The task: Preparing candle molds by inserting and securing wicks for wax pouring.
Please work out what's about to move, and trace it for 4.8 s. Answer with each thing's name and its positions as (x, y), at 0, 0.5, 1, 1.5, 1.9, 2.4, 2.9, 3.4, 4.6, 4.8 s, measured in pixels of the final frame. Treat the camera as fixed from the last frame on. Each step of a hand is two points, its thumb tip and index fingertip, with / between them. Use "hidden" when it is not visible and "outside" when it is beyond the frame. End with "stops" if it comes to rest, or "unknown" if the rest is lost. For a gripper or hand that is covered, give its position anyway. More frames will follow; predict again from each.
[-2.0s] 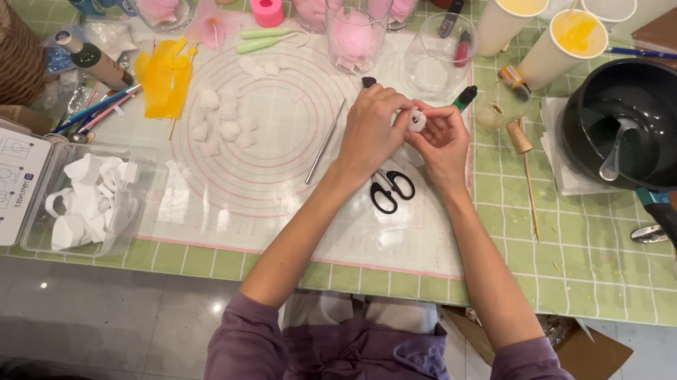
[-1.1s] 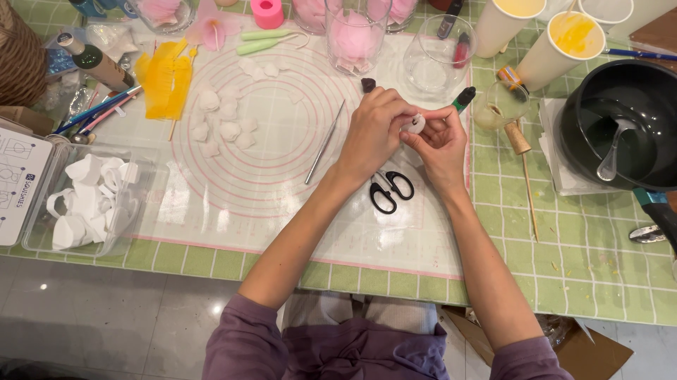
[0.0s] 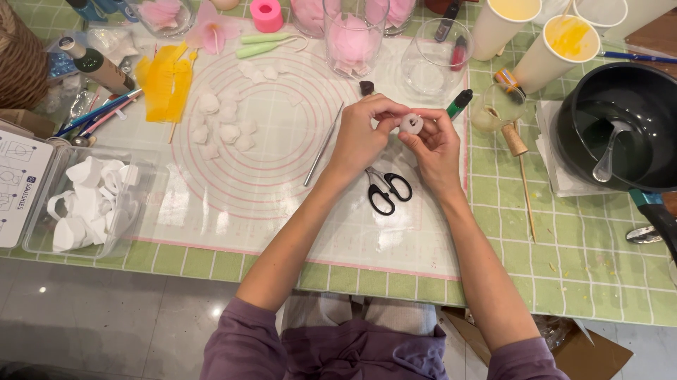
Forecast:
white wax flower bud with wick: (411, 123) (412, 124) (411, 124) (411, 124) (411, 124) (421, 118) (420, 118) (416, 121) (429, 120) (429, 121)
left hand: (394, 119)/(406, 109) (394, 120)/(406, 113) (395, 120)/(404, 112) (398, 118)/(402, 104) (399, 121)/(402, 107) (395, 121)/(401, 96) (396, 120)/(398, 103) (386, 120)/(389, 102) (424, 136)/(420, 104) (424, 135)/(420, 103)
right hand: (401, 134)/(413, 114) (398, 135)/(413, 112) (398, 135)/(413, 114) (399, 136)/(414, 113) (399, 135)/(413, 114) (412, 127)/(427, 112) (412, 127)/(427, 112) (404, 131)/(421, 110) (421, 126)/(438, 111) (420, 127)/(439, 113)

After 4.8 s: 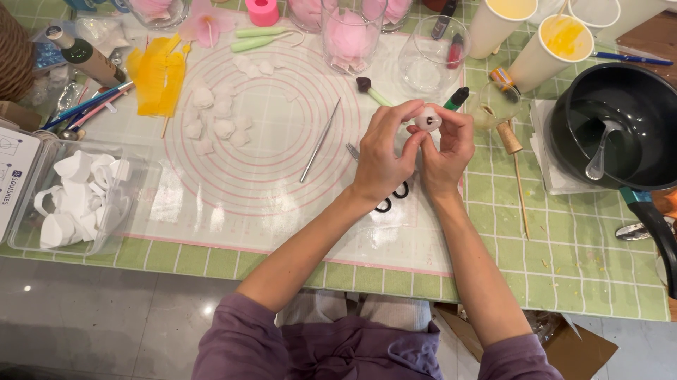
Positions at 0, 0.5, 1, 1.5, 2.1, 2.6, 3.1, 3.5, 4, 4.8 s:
white wax flower bud with wick: (427, 119) (431, 116) (417, 112) (418, 112) (418, 113) (415, 113) (420, 111) (420, 111) (406, 108) (405, 104)
left hand: (422, 133)/(419, 101) (416, 128)/(409, 89) (414, 126)/(406, 84) (417, 126)/(414, 88) (420, 126)/(419, 98) (419, 124)/(418, 98) (288, 80)/(296, 67) (283, 91)/(288, 86) (595, 97)/(593, 91) (585, 102)/(591, 107)
right hand: (418, 125)/(437, 111) (414, 125)/(446, 103) (407, 131)/(429, 92) (411, 125)/(428, 99) (413, 125)/(429, 110) (410, 125)/(437, 95) (411, 125)/(423, 102) (411, 124)/(423, 101) (398, 120)/(410, 101) (397, 114)/(408, 97)

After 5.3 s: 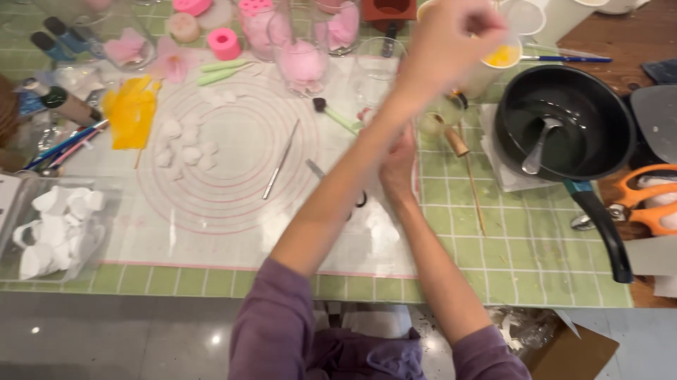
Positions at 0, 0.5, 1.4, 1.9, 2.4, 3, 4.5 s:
left hand: (503, 33)/(499, 30) (353, 104)/(351, 104) (356, 118)/(358, 117) (355, 120)/(358, 117) (359, 121)/(359, 117) (369, 136)/(361, 120) (359, 125)/(361, 118)
right hand: (364, 134)/(379, 115) (361, 138)/(383, 101) (360, 139)/(372, 106) (357, 141)/(367, 113) (359, 140)/(367, 119) (360, 140)/(370, 119) (363, 138)/(376, 119)

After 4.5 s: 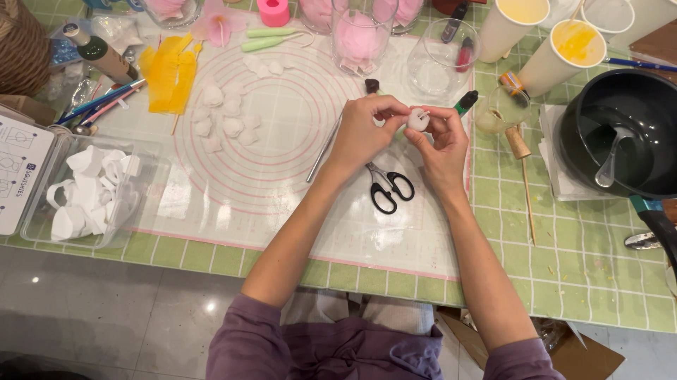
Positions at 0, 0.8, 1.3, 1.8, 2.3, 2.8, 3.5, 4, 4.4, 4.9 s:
left hand: (405, 117)/(408, 110) (406, 120)/(410, 100) (403, 122)/(408, 116) (395, 117)/(407, 101) (385, 118)/(393, 102) (414, 131)/(408, 98) (413, 136)/(413, 112) (412, 134)/(408, 102) (411, 135)/(408, 111) (413, 133)/(412, 109)

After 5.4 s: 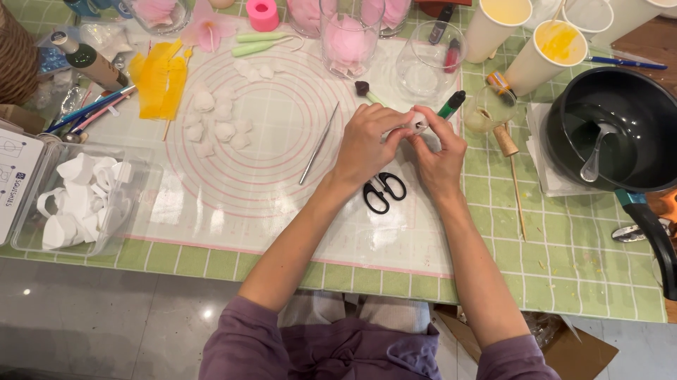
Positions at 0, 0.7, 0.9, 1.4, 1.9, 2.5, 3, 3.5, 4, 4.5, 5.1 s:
white wax flower bud with wick: (417, 123) (421, 123) (415, 120) (412, 126) (408, 127) (411, 126) (400, 123) (402, 115) (409, 114) (408, 125) (396, 126)
thin white wax petal: hidden hidden hidden hidden hidden hidden hidden hidden (605, 104) (378, 80) (390, 112)
left hand: (407, 132)/(411, 115) (424, 143)/(420, 111) (413, 135)/(412, 105) (405, 134)/(409, 101) (268, 60)/(254, 59) (385, 9)/(381, 6) (590, 92)/(605, 81) (583, 112)/(584, 119) (586, 95)/(595, 94) (397, 74)/(394, 73) (386, 107)/(384, 108)
right hand: (406, 133)/(419, 106) (407, 130)/(429, 112) (404, 133)/(430, 102) (405, 138)/(418, 111) (392, 141)/(411, 118) (394, 138)/(413, 118) (386, 135)/(405, 116) (391, 129)/(404, 106) (405, 127)/(414, 100) (395, 142)/(412, 115) (389, 142)/(406, 121)

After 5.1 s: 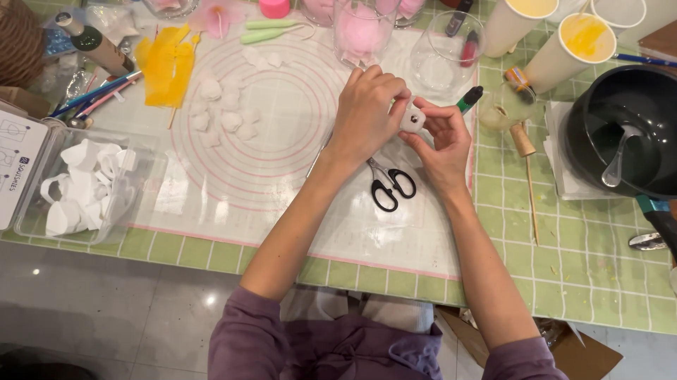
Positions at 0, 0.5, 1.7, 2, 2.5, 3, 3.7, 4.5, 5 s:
white wax flower bud with wick: (413, 119) (411, 120) (417, 116) (420, 117) (425, 116) (425, 118) (427, 116) (427, 116) (432, 114)
left hand: (403, 99)/(401, 100) (406, 105)/(410, 104) (401, 105)/(411, 92) (404, 110)/(410, 98) (422, 125)/(425, 100) (420, 123)/(421, 106) (424, 125)/(421, 90) (422, 121)/(422, 107) (429, 127)/(426, 99)
right hand: (403, 136)/(423, 114) (400, 134)/(422, 111) (406, 131)/(424, 108) (408, 130)/(427, 108) (413, 128)/(434, 106) (412, 129)/(432, 109) (414, 128)/(436, 103) (414, 127)/(433, 111) (422, 122)/(442, 109)

